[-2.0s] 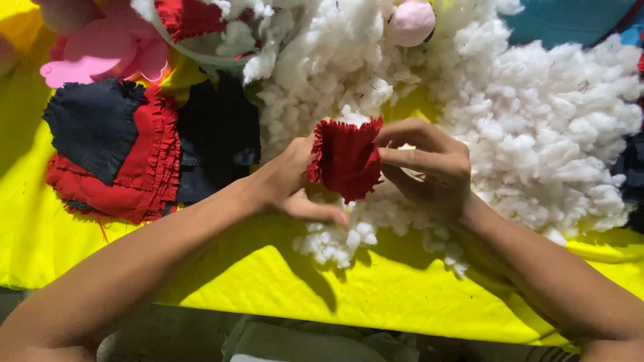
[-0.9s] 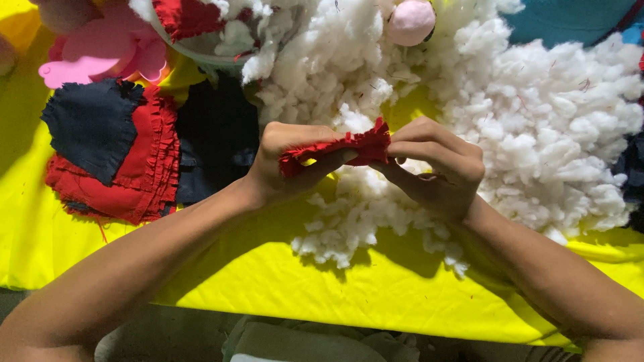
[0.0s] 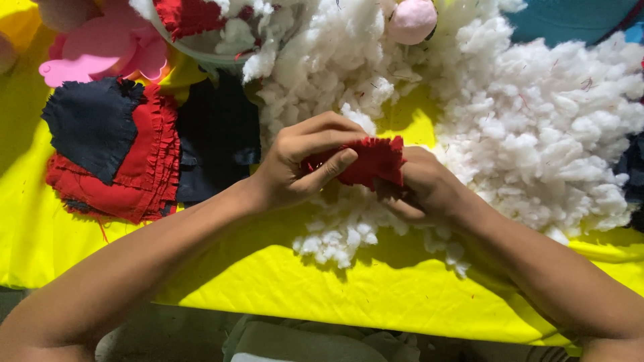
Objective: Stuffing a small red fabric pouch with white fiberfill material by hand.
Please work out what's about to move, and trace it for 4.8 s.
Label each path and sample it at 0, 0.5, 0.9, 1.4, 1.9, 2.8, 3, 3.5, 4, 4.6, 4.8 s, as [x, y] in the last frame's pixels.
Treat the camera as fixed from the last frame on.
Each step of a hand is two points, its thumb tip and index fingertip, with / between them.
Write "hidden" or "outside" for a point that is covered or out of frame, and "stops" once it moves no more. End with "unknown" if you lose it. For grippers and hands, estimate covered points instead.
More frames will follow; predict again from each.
small red fabric pouch: [364, 161] [372, 172] [376, 172] [374, 172] [373, 143] [346, 109] [345, 112] [344, 111] [339, 108] [345, 120] [348, 124]
small white fiberfill tuft: hidden hidden hidden hidden hidden hidden hidden hidden [420, 134] [390, 139] [395, 143]
left hand: [354, 149]/[372, 139] [366, 171]/[385, 149] [365, 165]/[378, 157] [364, 165]/[377, 152] [359, 156]/[350, 91] [364, 175]/[320, 82] [353, 156]/[324, 88] [357, 161]/[327, 92] [355, 159]/[318, 89] [352, 150]/[320, 93] [352, 149]/[325, 90]
right hand: [375, 186]/[381, 195] [354, 178]/[363, 180] [354, 181]/[353, 174] [346, 184]/[347, 179] [365, 161]/[370, 157] [376, 153]/[376, 152] [376, 154]/[371, 157] [371, 155]/[372, 158] [412, 131]/[434, 127] [395, 141]/[396, 137] [401, 142]/[405, 139]

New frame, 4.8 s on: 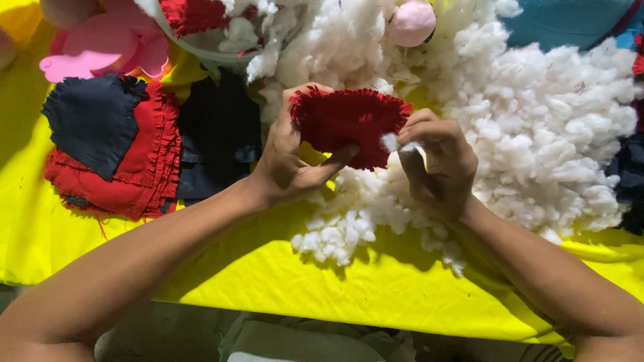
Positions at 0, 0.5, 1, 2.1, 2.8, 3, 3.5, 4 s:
small white fiberfill tuft: [395, 143] [399, 129] hidden hidden hidden hidden hidden hidden
left hand: [353, 148]/[328, 90] [343, 134]/[324, 94] [359, 152]/[340, 108] [358, 147]/[349, 122] [356, 144]/[346, 120] [358, 146]/[348, 121] [356, 148]/[350, 121] [361, 146]/[356, 117]
right hand: [401, 142]/[405, 139] [394, 135]/[396, 123] [371, 148]/[379, 139] [387, 136]/[390, 133] [390, 138]/[381, 129] [395, 137]/[400, 132] [390, 137]/[404, 113] [381, 150]/[407, 110]

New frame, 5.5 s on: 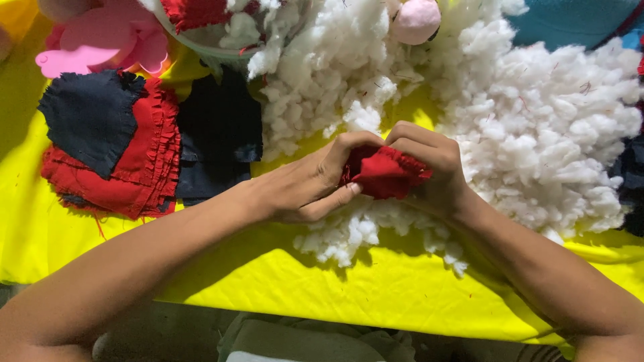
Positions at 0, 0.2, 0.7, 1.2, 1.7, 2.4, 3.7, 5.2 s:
small red fabric pouch: [385, 171] [386, 166] [384, 162] [363, 133] [366, 139] [369, 129] [366, 152] [375, 141]
left hand: [359, 180]/[383, 136] [361, 167]/[383, 123] [370, 166]/[377, 122] [349, 128]/[345, 101] [361, 150]/[356, 115] [351, 132]/[354, 99] [369, 170]/[374, 119] [356, 141]/[358, 128]
right hand: [369, 165]/[385, 165] [374, 152]/[390, 159] [377, 146]/[392, 151] [379, 140]/[399, 148] [378, 161]/[369, 149] [381, 151]/[385, 139] [360, 185]/[360, 180] [369, 166]/[377, 165]

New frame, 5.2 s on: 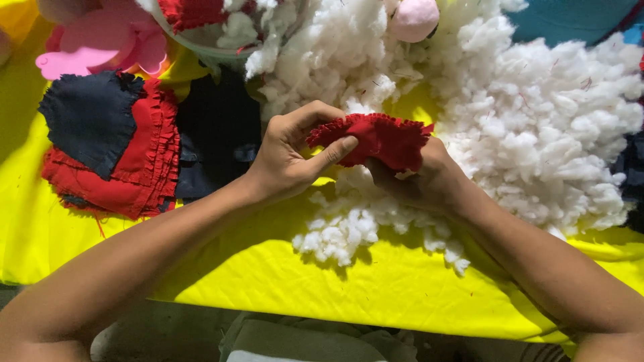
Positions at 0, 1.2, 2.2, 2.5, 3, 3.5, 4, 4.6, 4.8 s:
small red fabric pouch: [374, 140] [369, 140] [336, 106] [337, 109] [366, 159] [362, 163] [358, 161] [357, 185] [358, 183]
small white fiberfill tuft: hidden hidden hidden hidden [381, 115] hidden hidden [377, 144] [368, 142]
left hand: [355, 140]/[357, 126] [354, 132]/[352, 121] [302, 94]/[303, 91] [305, 96]/[305, 93] [347, 126]/[359, 121] [348, 126]/[356, 137] [342, 121]/[347, 137] [355, 147]/[355, 164] [355, 150]/[355, 165]
right hand: [368, 165]/[376, 164] [361, 166]/[369, 161] [379, 143]/[379, 135] [364, 156]/[363, 140] [380, 148]/[390, 135] [377, 148]/[382, 124] [374, 145]/[377, 139] [383, 136]/[371, 136] [382, 142]/[370, 149]

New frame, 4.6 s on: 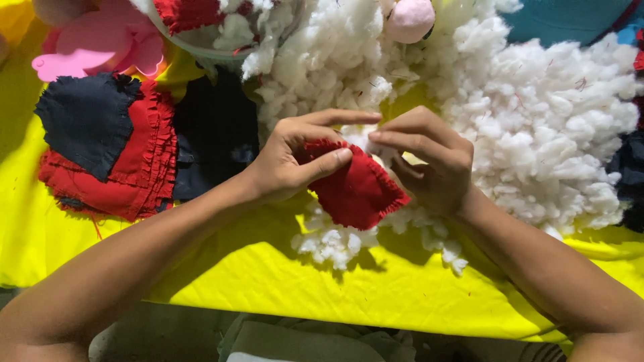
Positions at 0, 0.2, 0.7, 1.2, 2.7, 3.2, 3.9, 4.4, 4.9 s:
small red fabric pouch: [354, 186] [355, 184] [340, 133] [356, 168] [340, 127] [337, 126] [346, 134] [339, 135] [337, 138]
small white fiberfill tuft: [374, 145] [365, 143] [425, 125] [373, 132] [378, 144] [386, 124] [385, 132] [395, 125] [389, 126]
left hand: [352, 148]/[352, 165] [352, 151]/[353, 166] [311, 100]/[328, 98] [351, 125]/[363, 133] [329, 91]/[335, 105] [314, 87]/[323, 93] [339, 110]/[345, 106] [352, 137]/[346, 121] [355, 140]/[350, 107]
right hand: [380, 137]/[368, 136] [379, 142]/[367, 149] [430, 127]/[428, 116] [374, 148]/[365, 144] [370, 142]/[377, 114] [397, 120]/[387, 125] [379, 129]/[382, 123] [395, 127]/[398, 127] [384, 133]/[387, 129]

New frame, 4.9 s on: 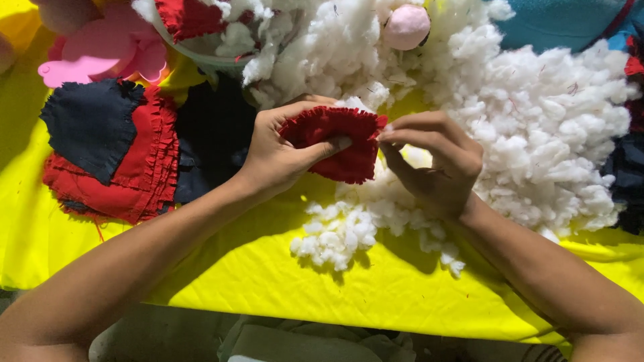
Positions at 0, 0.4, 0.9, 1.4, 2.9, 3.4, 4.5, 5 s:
small red fabric pouch: [335, 142] [332, 136] [328, 136] [343, 140] [347, 149] [352, 163] [341, 141] [352, 160]
small white fiberfill tuft: [385, 131] [375, 140] hidden hidden hidden hidden hidden hidden
left hand: [352, 144]/[348, 113] [344, 133]/[344, 106] [340, 119]/[340, 107] [349, 148]/[349, 126] [351, 140]/[355, 136] [361, 168]/[364, 156] [352, 143]/[355, 131] [359, 159]/[368, 150]
right hand: [381, 137]/[384, 133] [372, 140]/[376, 135] [371, 150]/[363, 146] [373, 147]/[384, 123] [375, 153]/[389, 103] [372, 158]/[385, 126] [367, 154]/[360, 139] [359, 178]/[361, 185]

